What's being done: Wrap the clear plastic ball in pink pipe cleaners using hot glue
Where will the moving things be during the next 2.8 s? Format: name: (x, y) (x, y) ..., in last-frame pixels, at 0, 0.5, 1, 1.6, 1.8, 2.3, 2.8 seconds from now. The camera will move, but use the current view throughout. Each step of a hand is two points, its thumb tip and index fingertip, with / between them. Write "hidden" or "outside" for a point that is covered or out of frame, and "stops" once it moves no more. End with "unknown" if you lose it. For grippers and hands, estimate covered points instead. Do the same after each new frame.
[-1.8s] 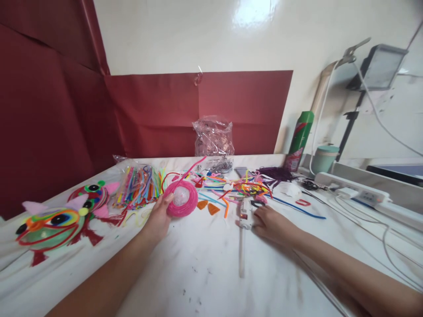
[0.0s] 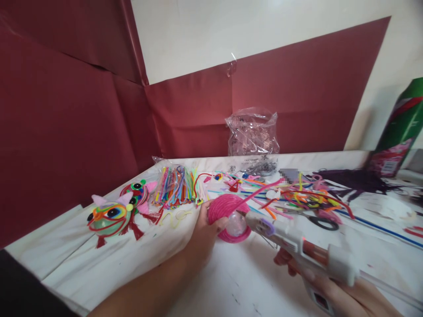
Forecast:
clear ball wrapped in pink pipe cleaners: (230, 218) (229, 218) (227, 214) (227, 215) (226, 215) (223, 211) (224, 212)
left hand: (227, 218)/(218, 201) (226, 219)/(217, 199) (222, 214)/(213, 197) (223, 217)/(213, 198) (221, 215)/(212, 196) (218, 212)/(208, 192) (219, 211)/(210, 195)
right hand: (302, 270)/(285, 257) (305, 271)/(292, 260) (302, 275)/(291, 264) (306, 279)/(289, 266) (304, 276)/(290, 264) (302, 271)/(290, 263) (304, 270)/(288, 257)

